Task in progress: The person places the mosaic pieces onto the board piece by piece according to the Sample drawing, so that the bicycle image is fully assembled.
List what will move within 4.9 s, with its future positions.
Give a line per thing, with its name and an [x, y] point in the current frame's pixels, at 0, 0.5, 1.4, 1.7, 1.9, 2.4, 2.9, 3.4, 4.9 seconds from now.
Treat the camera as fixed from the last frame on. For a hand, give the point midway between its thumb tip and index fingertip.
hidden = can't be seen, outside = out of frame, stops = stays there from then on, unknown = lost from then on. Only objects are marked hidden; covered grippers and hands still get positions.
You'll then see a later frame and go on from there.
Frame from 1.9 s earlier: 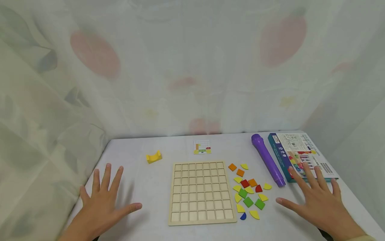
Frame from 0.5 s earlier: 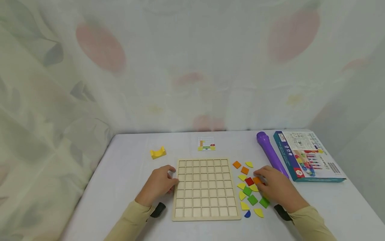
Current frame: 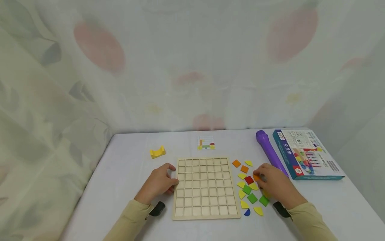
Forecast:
orange square tile: [257, 178] [257, 177] [196, 172] [189, 175] stops
right hand: [251, 181] [251, 180] [191, 174] [184, 177] [184, 177] [184, 177] [183, 177] [183, 177] [239, 170]

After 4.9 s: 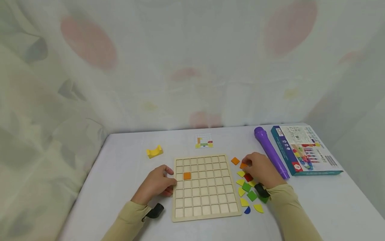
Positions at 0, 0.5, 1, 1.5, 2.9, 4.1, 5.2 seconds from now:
orange square tile: [244, 166] [244, 166] [242, 166] [217, 174] [188, 183] stops
right hand: [239, 168] [239, 169] [236, 168] [212, 176] [182, 185] [222, 161] [231, 161]

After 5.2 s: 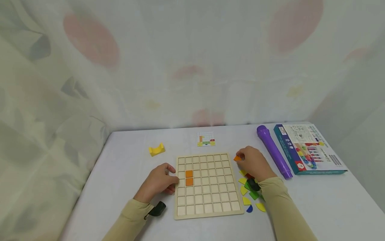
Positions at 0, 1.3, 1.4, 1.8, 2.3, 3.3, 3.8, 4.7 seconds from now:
orange square tile: [238, 159] [238, 163] [239, 163] [240, 163] [224, 166] [189, 189] stops
right hand: [234, 160] [232, 165] [233, 165] [235, 166] [219, 168] [185, 190] stops

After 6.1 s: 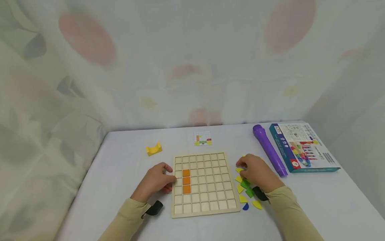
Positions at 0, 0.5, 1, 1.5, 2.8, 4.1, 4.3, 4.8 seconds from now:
yellow quarter-circle tile: [239, 169] [239, 168] [239, 168] [239, 167] [193, 171] stops
right hand: [235, 172] [234, 171] [233, 171] [233, 170] [187, 174] [187, 174] [187, 174] [203, 169]

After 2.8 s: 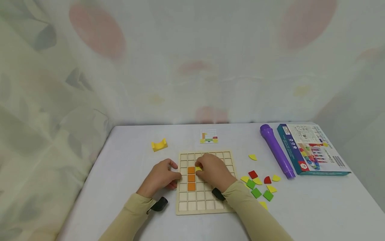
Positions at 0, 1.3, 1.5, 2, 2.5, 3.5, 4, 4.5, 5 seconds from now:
yellow quarter-circle tile: [245, 179] [245, 179] [245, 179] hidden hidden [246, 177] [214, 178] [186, 192] [182, 196]
right hand: [192, 171] [192, 172] [192, 171] [209, 167] [237, 176] [241, 180] [209, 181] [182, 194] [179, 199]

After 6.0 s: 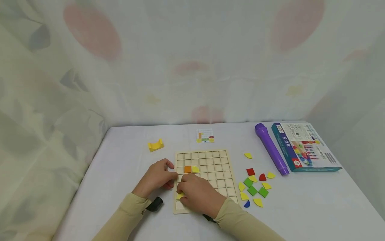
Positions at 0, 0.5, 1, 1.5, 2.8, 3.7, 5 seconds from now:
yellow quarter-circle tile: [266, 186] [266, 186] [266, 186] hidden [260, 182] [191, 193] [187, 195]
right hand: [177, 198] [176, 198] [194, 189] [248, 188] [253, 185] [186, 195] [183, 196]

